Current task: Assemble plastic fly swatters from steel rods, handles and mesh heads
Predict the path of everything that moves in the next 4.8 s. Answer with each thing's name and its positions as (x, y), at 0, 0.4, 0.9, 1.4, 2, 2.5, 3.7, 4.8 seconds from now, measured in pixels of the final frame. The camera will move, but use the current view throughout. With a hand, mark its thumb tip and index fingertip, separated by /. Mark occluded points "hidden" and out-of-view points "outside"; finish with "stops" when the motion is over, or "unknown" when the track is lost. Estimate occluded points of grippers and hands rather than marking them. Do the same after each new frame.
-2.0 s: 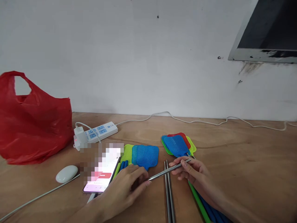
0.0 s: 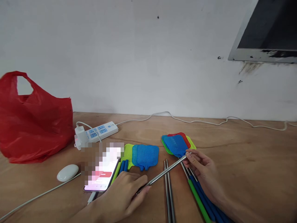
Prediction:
steel rod: (164, 173) (163, 169) (161, 181) (164, 185) (153, 184) (165, 191) stops
blue mesh swatter head: (177, 145) (177, 145) (177, 145) (177, 145) (177, 145) (177, 145) (177, 145) (182, 137)
left hand: (148, 186)/(140, 198) (146, 180)/(141, 189) (150, 190)/(144, 201) (154, 197)/(144, 208) (152, 199)/(140, 210) (152, 206)/(168, 188) (152, 199)/(165, 194) (152, 200)/(165, 197)
right hand: (187, 154)/(186, 152) (189, 152)/(187, 154) (183, 161)/(181, 166) (182, 162)/(178, 164) (187, 153)/(182, 156) (185, 157)/(179, 161) (186, 161)/(191, 167) (191, 152)/(192, 159)

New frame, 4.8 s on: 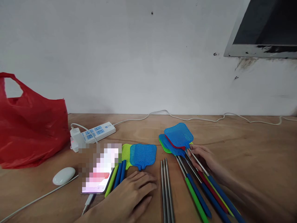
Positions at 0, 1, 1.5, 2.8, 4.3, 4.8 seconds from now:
blue mesh swatter head: (179, 136) (195, 137) (190, 142) (203, 162) (197, 152) (197, 154)
blue swatter handle: (225, 197) (161, 192) (147, 192) (143, 199) (139, 191) (141, 196)
steel rod: (204, 171) (173, 172) (162, 174) (159, 189) (157, 178) (159, 182)
left hand: (150, 200)/(163, 196) (150, 181)/(153, 191) (153, 188)/(148, 202) (159, 193)/(154, 200) (149, 188)/(150, 192) (155, 191)/(150, 202)
right hand: (189, 150)/(190, 157) (185, 150)/(181, 154) (182, 156)/(172, 157) (177, 174)/(177, 178) (181, 162)/(172, 164) (176, 170)/(170, 168)

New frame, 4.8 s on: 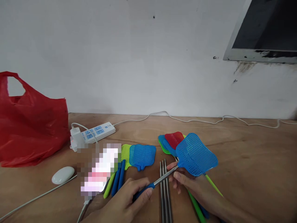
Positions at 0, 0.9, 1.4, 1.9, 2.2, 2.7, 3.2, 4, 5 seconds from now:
blue mesh swatter head: (196, 155) (219, 142) (183, 133) (177, 137) (169, 142) (161, 149) (153, 163) (147, 156) (147, 156)
blue swatter handle: (142, 193) (141, 188) (128, 169) (126, 177) (125, 180) stops
steel rod: (158, 181) (180, 157) (200, 190) (203, 191) (202, 192) (201, 195) (203, 204) (203, 195) (183, 183)
left hand: (154, 190)/(149, 202) (152, 185)/(142, 205) (131, 166)/(133, 158) (127, 166)/(132, 159) (126, 167)/(132, 161) (136, 165)/(138, 162) (142, 165)/(141, 156) (132, 155)/(135, 148) (144, 180)/(149, 165)
right hand: (175, 170)/(169, 168) (196, 148)/(195, 151) (186, 151)/(187, 166) (185, 153)/(183, 165) (181, 158)/(179, 169) (176, 165)/(182, 181) (172, 177)/(183, 196) (176, 162)/(183, 179) (176, 159)/(174, 150)

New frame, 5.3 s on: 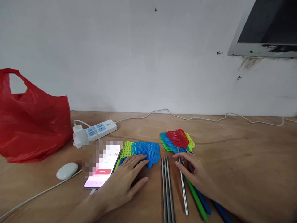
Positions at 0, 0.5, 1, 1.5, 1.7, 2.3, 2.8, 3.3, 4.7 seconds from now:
red mesh swatter head: (178, 138) (178, 138) (178, 138) (177, 138) (178, 134) (206, 134) (208, 140) (206, 158) (213, 146)
red swatter handle: (218, 199) (218, 199) (218, 199) (216, 195) (228, 196) (163, 169) (153, 183) (145, 186) (140, 191)
steel rod: hidden hidden (201, 175) (201, 174) (207, 172) (175, 157) (169, 168) (161, 179) (167, 175)
left hand: (146, 179)/(151, 162) (146, 179)/(151, 163) (146, 177)/(151, 164) (145, 178)/(152, 164) (145, 177)/(151, 163) (146, 174)/(153, 172) (154, 191)/(144, 198) (155, 187)/(143, 194) (156, 185)/(148, 196)
right hand: (177, 162)/(174, 159) (181, 160)/(177, 162) (188, 153)/(191, 156) (190, 155)/(193, 160) (189, 152)/(190, 153) (188, 147)/(186, 148) (186, 153)/(181, 156) (178, 168)/(176, 169) (191, 154)/(188, 157)

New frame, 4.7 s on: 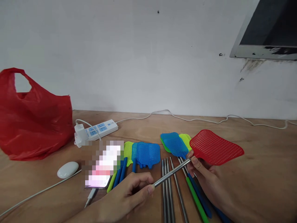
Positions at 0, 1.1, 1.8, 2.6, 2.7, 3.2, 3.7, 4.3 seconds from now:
red mesh swatter head: (215, 147) (210, 153) (214, 157) (209, 145) (218, 138) (208, 136) (199, 137) (203, 142)
red swatter handle: (140, 192) hidden hidden (134, 204) (131, 205) (129, 163) stops
steel rod: (167, 176) (164, 179) (166, 178) (166, 178) (174, 171) (181, 184) (181, 185) (165, 172)
left hand: (156, 186)/(148, 197) (154, 189)/(147, 204) (157, 188)/(152, 203) (155, 188)/(156, 199) (149, 195)/(154, 194) (136, 161)/(142, 154) (138, 169)/(145, 161) (151, 185)/(146, 196)
right hand: (191, 156)/(188, 158) (184, 162)/(179, 167) (185, 164)/(179, 169) (192, 153)/(187, 158) (199, 146)/(195, 151) (197, 145)/(194, 152) (190, 148)/(186, 152) (191, 149)/(185, 150)

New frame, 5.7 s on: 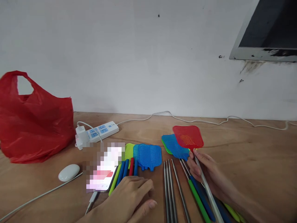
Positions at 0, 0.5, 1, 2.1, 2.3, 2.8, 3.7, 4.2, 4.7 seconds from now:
red mesh swatter head: (188, 138) (162, 168) (161, 189) (160, 191) (161, 193) (161, 164) (151, 155) stops
steel rod: (207, 188) (218, 203) (215, 206) (212, 178) (219, 194) (209, 191) (196, 178) (173, 167) (166, 174)
left hand: (155, 201)/(149, 205) (140, 168)/(147, 151) (142, 176)/(148, 181) (153, 172)/(150, 185) (154, 175)/(153, 180) (150, 182)/(158, 161) (149, 178)/(152, 161) (148, 174)/(150, 178) (149, 181)/(148, 188)
right hand: (192, 150)/(190, 161) (183, 177)/(184, 193) (183, 191)/(189, 208) (187, 165)/(180, 174) (186, 176)/(178, 182) (181, 167)/(171, 166) (199, 146)/(197, 161) (186, 157)/(180, 165) (181, 168)/(176, 169)

